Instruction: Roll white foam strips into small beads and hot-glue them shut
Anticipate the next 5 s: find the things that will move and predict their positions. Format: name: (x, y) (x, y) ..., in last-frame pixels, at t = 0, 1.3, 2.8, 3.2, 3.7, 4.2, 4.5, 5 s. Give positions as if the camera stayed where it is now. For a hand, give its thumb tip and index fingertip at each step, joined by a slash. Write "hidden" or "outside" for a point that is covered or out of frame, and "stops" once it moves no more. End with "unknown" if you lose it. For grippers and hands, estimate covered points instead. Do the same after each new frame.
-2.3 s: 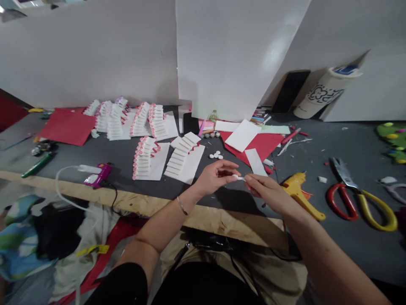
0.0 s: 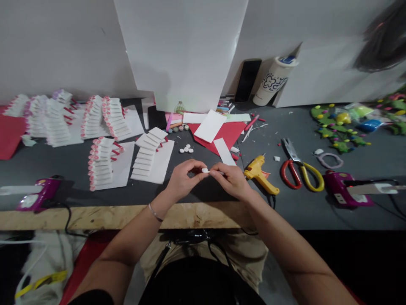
left hand: (208, 174)/(205, 171) (209, 175)/(212, 169) (206, 170)/(207, 167) (207, 171)/(207, 169) (211, 175)/(213, 169) (211, 175)/(211, 173) stops

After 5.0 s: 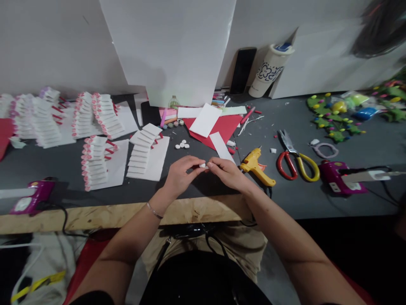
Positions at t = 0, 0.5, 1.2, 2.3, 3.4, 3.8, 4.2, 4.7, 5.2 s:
left hand: (205, 169)/(205, 166) (207, 172)/(207, 170) (206, 170)/(205, 167) (207, 169)/(207, 165) (207, 172)/(202, 170) (207, 176)/(201, 172) (205, 170)/(194, 164) (206, 166)/(204, 169) (206, 177)/(203, 179)
right hand: (206, 165)/(207, 173) (206, 166)/(210, 174) (209, 168)/(207, 170) (209, 163)/(211, 167) (205, 169)/(205, 166) (204, 173)/(205, 174) (203, 172)/(202, 171) (205, 167)/(203, 167) (202, 175)/(202, 176)

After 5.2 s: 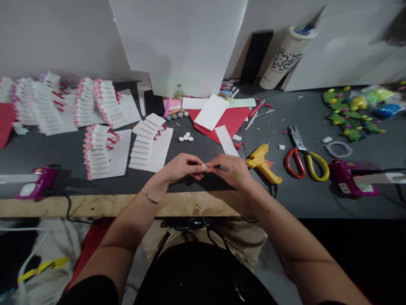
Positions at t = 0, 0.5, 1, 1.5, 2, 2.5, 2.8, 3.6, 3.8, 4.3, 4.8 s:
white foam strip: (206, 166) (209, 167) (204, 176) (207, 161) (206, 159) (206, 157) (207, 159) (206, 161) (208, 160) (205, 170) (201, 178)
left hand: (209, 171)/(205, 172) (211, 170)/(207, 172) (208, 182)/(205, 182) (211, 165)/(209, 167) (212, 162)/(206, 166) (211, 161)/(207, 161) (212, 162)/(209, 163) (209, 165)/(210, 168) (210, 161)/(209, 163) (211, 176)/(207, 177) (205, 186)/(202, 185)
right hand: (206, 168)/(205, 170) (205, 169)/(205, 169) (202, 178)/(203, 176) (210, 164)/(208, 163) (209, 163)/(207, 164) (208, 161)/(209, 160) (211, 160)/(210, 162) (209, 162)/(208, 165) (212, 158)/(209, 156) (206, 171)/(207, 172) (202, 180)/(199, 176)

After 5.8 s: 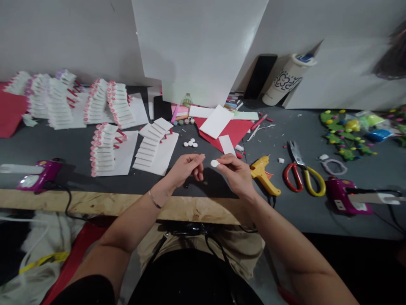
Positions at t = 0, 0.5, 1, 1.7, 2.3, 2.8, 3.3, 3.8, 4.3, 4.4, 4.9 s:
white foam strip: (214, 163) (210, 164) (210, 167) (208, 166) (202, 154) (199, 153) (197, 151) (203, 156) (203, 159) stops
red and yellow handled scissors: (300, 165) (300, 165) (300, 165) (300, 165) (300, 165) (296, 164) (279, 173) (252, 187) (233, 190) (231, 190) (227, 191)
left hand: (207, 155)/(202, 169) (214, 168)/(211, 168) (213, 168)/(210, 170) (216, 170)/(210, 170) (203, 154)/(204, 158) (201, 153)/(203, 157) (198, 151)/(201, 155) (205, 158)/(204, 161) (203, 160)/(204, 159) stops
right hand: (217, 166)/(217, 164) (213, 165)/(213, 167) (213, 167)/(211, 169) (213, 165)/(211, 169) (295, 160)/(291, 162) (289, 168)/(292, 168) unknown

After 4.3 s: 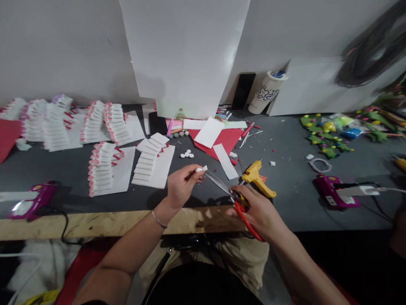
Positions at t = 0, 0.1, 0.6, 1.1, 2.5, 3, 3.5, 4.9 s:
white foam strip: (201, 169) (200, 169) (202, 171) (203, 170) (204, 175) (207, 177) (208, 173) (206, 167)
red and yellow handled scissors: (232, 197) (231, 197) (227, 199) (226, 198) (278, 151) stops
left hand: (202, 170)/(202, 169) (201, 171)/(201, 168) (201, 173)/(202, 171) (202, 172)/(202, 170) (205, 176)/(206, 174) (206, 178)/(209, 177) (210, 176)/(210, 170) (206, 167)/(205, 170)
right hand: (225, 207)/(228, 194) (223, 208)/(226, 195) (219, 206)/(222, 199) (218, 204)/(221, 200) (234, 168)/(228, 166) (209, 177)/(209, 177) (211, 173)/(210, 175) (254, 179)/(257, 173)

